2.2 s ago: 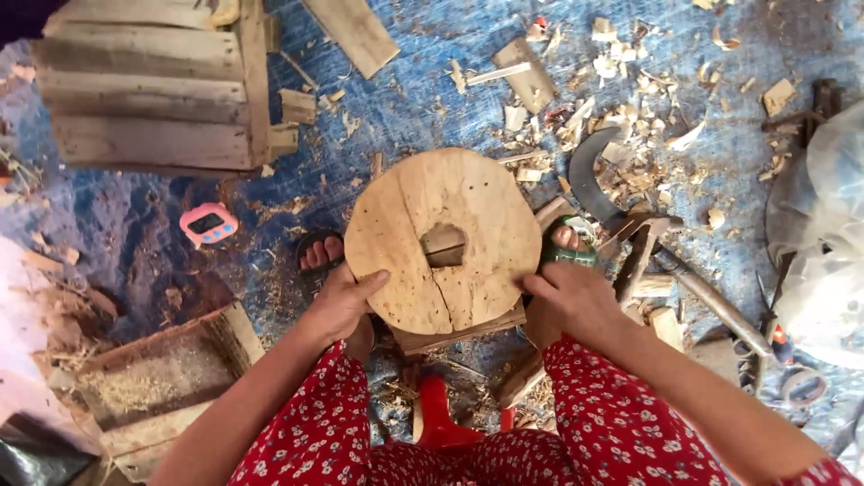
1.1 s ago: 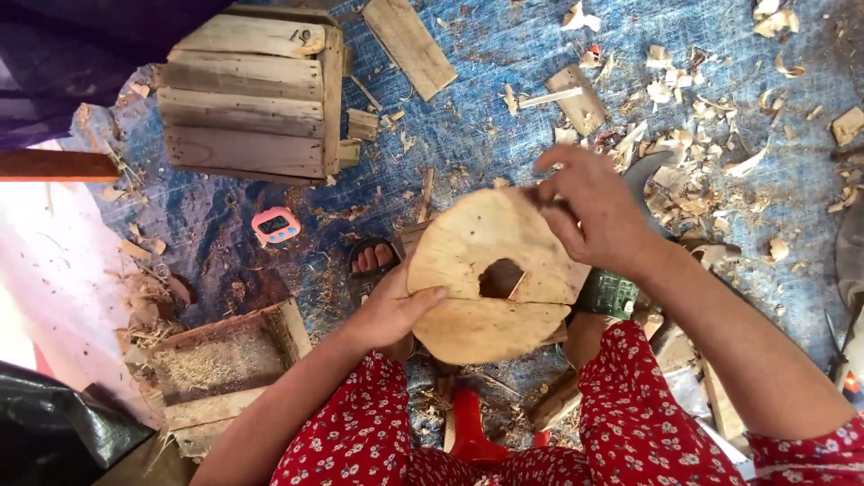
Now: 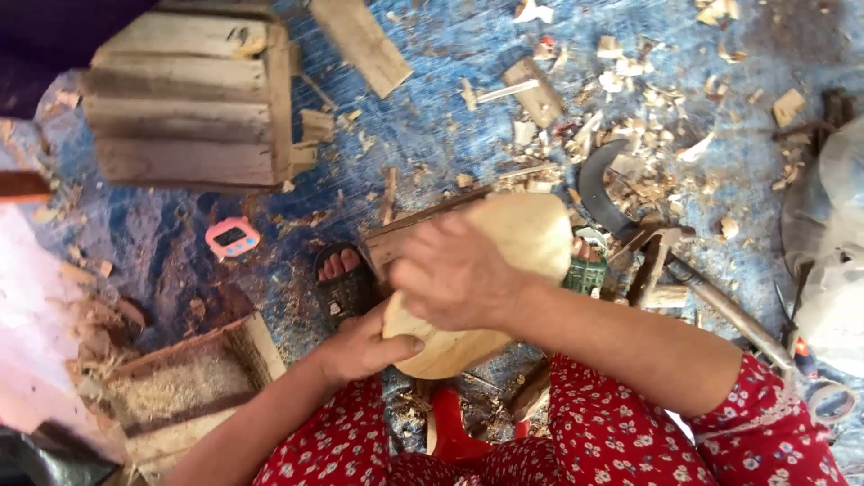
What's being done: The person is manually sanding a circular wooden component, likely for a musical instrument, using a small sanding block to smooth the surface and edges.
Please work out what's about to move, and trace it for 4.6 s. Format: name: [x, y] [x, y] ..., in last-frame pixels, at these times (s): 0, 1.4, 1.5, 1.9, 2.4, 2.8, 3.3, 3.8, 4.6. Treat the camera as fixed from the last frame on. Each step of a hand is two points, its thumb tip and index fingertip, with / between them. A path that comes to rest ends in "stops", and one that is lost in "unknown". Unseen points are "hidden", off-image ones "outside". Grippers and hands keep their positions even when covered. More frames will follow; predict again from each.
round wooden disc with center hole: [483, 283] [458, 298] [461, 294] [501, 275] [475, 261] [479, 261] [477, 265] [472, 287] [464, 280]
small piece of sandpaper: hidden hidden [524, 150] [477, 192] [474, 189] [483, 189] [510, 158] [500, 173] [469, 220]
left hand: [426, 356]/[434, 312] [424, 351]/[419, 344] [417, 354]/[426, 349] [384, 326]/[425, 247] [424, 297]/[433, 269] [428, 301]/[436, 268] [420, 304]/[428, 268] [429, 332]/[437, 316] [417, 332]/[423, 333]
right hand: [406, 285]/[415, 274] [465, 235]/[448, 231] [522, 187]/[510, 169] [482, 202]/[485, 194] [472, 208]/[474, 214] [482, 215]/[479, 203] [516, 164]/[513, 157] [491, 186]/[491, 188] [500, 220]/[491, 232]

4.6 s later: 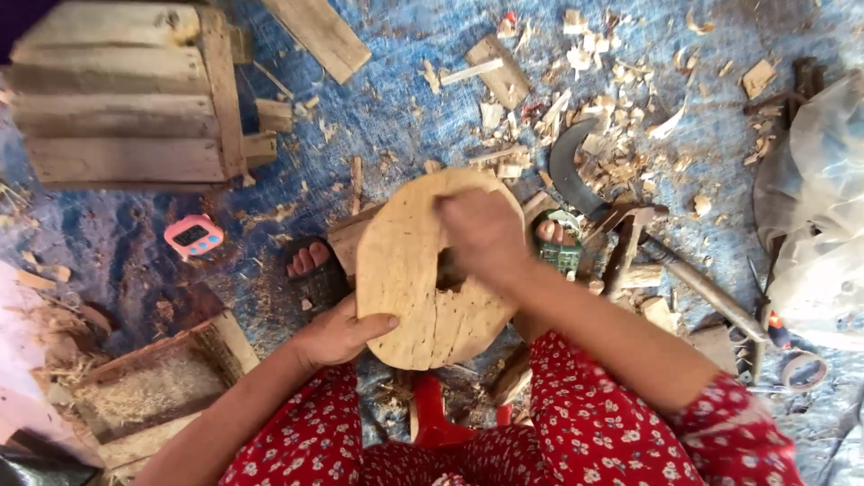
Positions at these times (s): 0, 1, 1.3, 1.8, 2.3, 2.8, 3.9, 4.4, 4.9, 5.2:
round wooden disc with center hole: [440, 269] [450, 283] [449, 293] [460, 287] [447, 288] [448, 275] [444, 284] [437, 276] [448, 264] [443, 279]
small piece of sandpaper: [441, 205] [473, 204] [445, 215] [459, 195] [475, 172] hidden [490, 177] [438, 178] [369, 260] [502, 164]
left hand: [394, 325]/[400, 326] [421, 297]/[396, 237] [406, 298]/[415, 275] [404, 305]/[398, 245] [398, 328]/[404, 249] [402, 326]/[395, 262] [386, 328]/[397, 254] [396, 327]/[397, 315] [392, 334]/[394, 321] [403, 337]/[417, 309]
right hand: [473, 204]/[465, 216] [475, 215]/[479, 204] [445, 223]/[450, 217] [399, 257]/[407, 263] [476, 183]/[475, 180] [426, 225]/[437, 238] [485, 189]/[484, 194] [435, 202]/[448, 209] [387, 249]/[395, 251] [500, 165]/[500, 174]

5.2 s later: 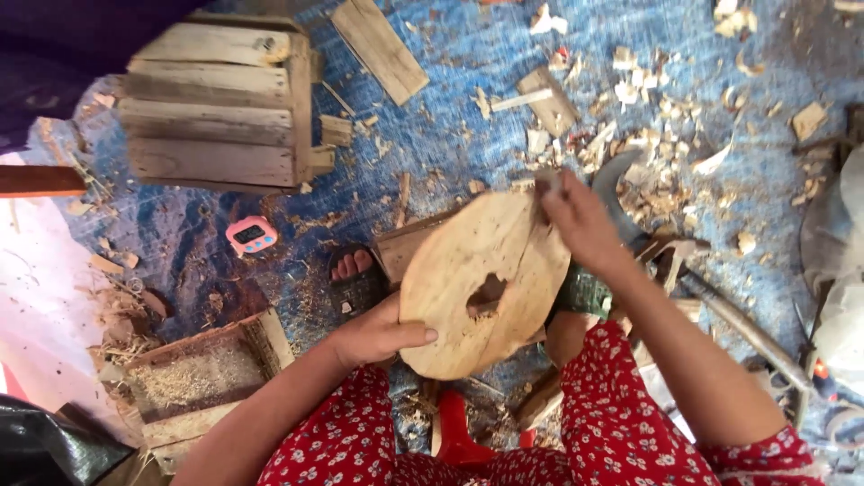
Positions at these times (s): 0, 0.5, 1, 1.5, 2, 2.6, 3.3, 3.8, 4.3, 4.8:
round wooden disc with center hole: [483, 285] [477, 265] [483, 276] [459, 331] [447, 367] [476, 332] [474, 380] [438, 390] [438, 368] [434, 340]
small piece of sandpaper: [547, 182] [533, 165] [598, 193] [637, 195] hidden hidden hidden hidden hidden hidden
left hand: [441, 336]/[456, 311] [452, 325]/[456, 297] [438, 325]/[440, 274] [424, 388]/[426, 316] [439, 392]/[446, 339] [442, 378]/[441, 316] [439, 401]/[442, 342] [422, 391]/[423, 336] [413, 388]/[401, 331] [408, 380]/[401, 334]
right hand: [545, 182]/[544, 192] [518, 200]/[534, 206] [564, 217]/[572, 186] [642, 224]/[629, 220] [454, 335]/[446, 328] [429, 292]/[446, 303] [535, 275]/[493, 274] [437, 312]/[430, 299] [445, 322]/[408, 275] [484, 226]/[439, 205]

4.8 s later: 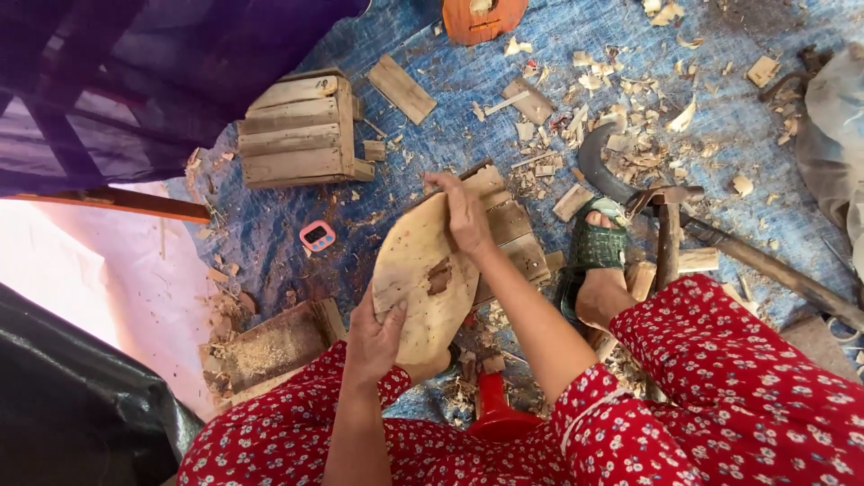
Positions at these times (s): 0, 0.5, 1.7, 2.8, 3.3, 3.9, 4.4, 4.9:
round wooden disc with center hole: [427, 277] [436, 280] [420, 271] [429, 262] [430, 268] [460, 248] [470, 250] [453, 251]
left hand: [407, 307]/[402, 274] [406, 319]/[400, 275] [413, 307]/[402, 286] [434, 285]/[423, 259] [435, 289]/[422, 259] [443, 277]/[423, 260] [444, 281]/[442, 268] [456, 288]/[420, 284]
right hand: [454, 184]/[424, 179] [409, 223]/[389, 206] [453, 224]/[453, 205] [442, 224]/[444, 219] [439, 214]/[445, 209] [523, 255]/[530, 253] [535, 273]/[546, 270] [530, 256]/[531, 247]

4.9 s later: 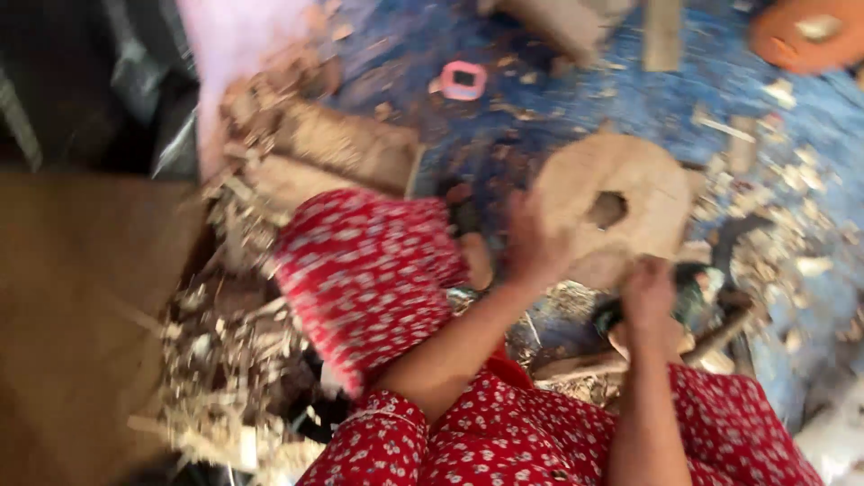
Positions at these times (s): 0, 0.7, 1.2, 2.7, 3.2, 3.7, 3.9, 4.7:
round wooden disc with center hole: [609, 209] [602, 205] [602, 205] [602, 205] [602, 205] [616, 207] [694, 206] [698, 209]
small piece of sandpaper: hidden hidden hidden [687, 221] [712, 206] [737, 190] [748, 182] [800, 142]
smartphone: hidden [292, 249] [287, 256] [312, 154] [346, 150] [396, 143] stops
left hand: [558, 234]/[534, 202] [320, 261]/[286, 257] [305, 258]/[270, 262] [323, 180]/[280, 133] [471, 132]/[482, 99] [615, 173]/[600, 168] [684, 199]/[678, 184] [667, 221]/[700, 179]
right hand: [641, 267]/[644, 261] [682, 255]/[681, 251] [693, 222]/[693, 217] [696, 222]/[695, 223] [780, 194]/[788, 189] [728, 199]/[729, 199] [702, 168]/[692, 156] [802, 152]/[781, 150]

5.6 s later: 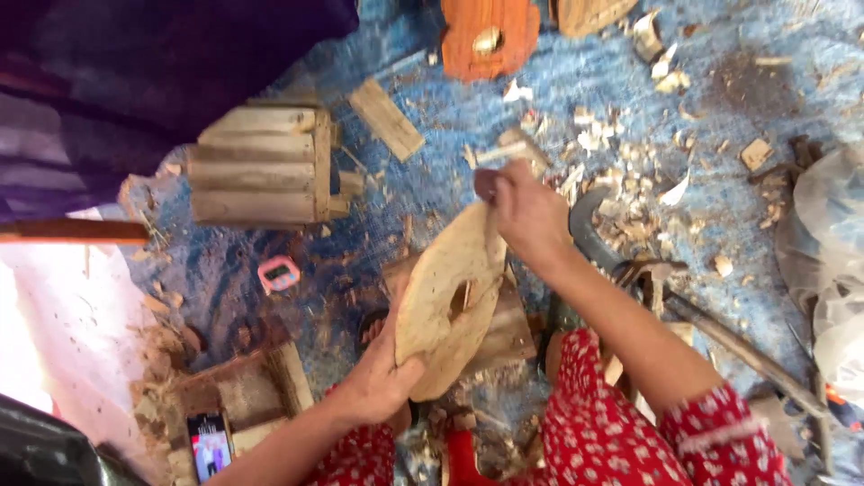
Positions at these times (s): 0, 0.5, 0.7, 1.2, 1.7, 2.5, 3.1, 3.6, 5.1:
round wooden disc with center hole: [452, 300] [450, 304] [439, 316] [451, 292] [438, 328] [459, 307] [458, 308] [465, 312] [470, 309]
small piece of sandpaper: [487, 184] hidden hidden hidden hidden hidden [466, 254] [445, 259] [464, 214]
left hand: [416, 362]/[407, 276] [420, 371]/[416, 289] [414, 371]/[408, 285] [426, 377]/[424, 303] [422, 378]/[430, 299] [413, 336]/[417, 300] [418, 329]/[426, 293] [424, 334]/[431, 294] [444, 341]/[449, 301]
right hand: [486, 185]/[500, 186] [470, 226]/[466, 222] [445, 254]/[446, 259] [397, 347]/[402, 346] [451, 243]/[432, 246] [401, 308]/[392, 252] [466, 262]/[464, 230] [449, 271]/[447, 246] [470, 220]/[467, 212]

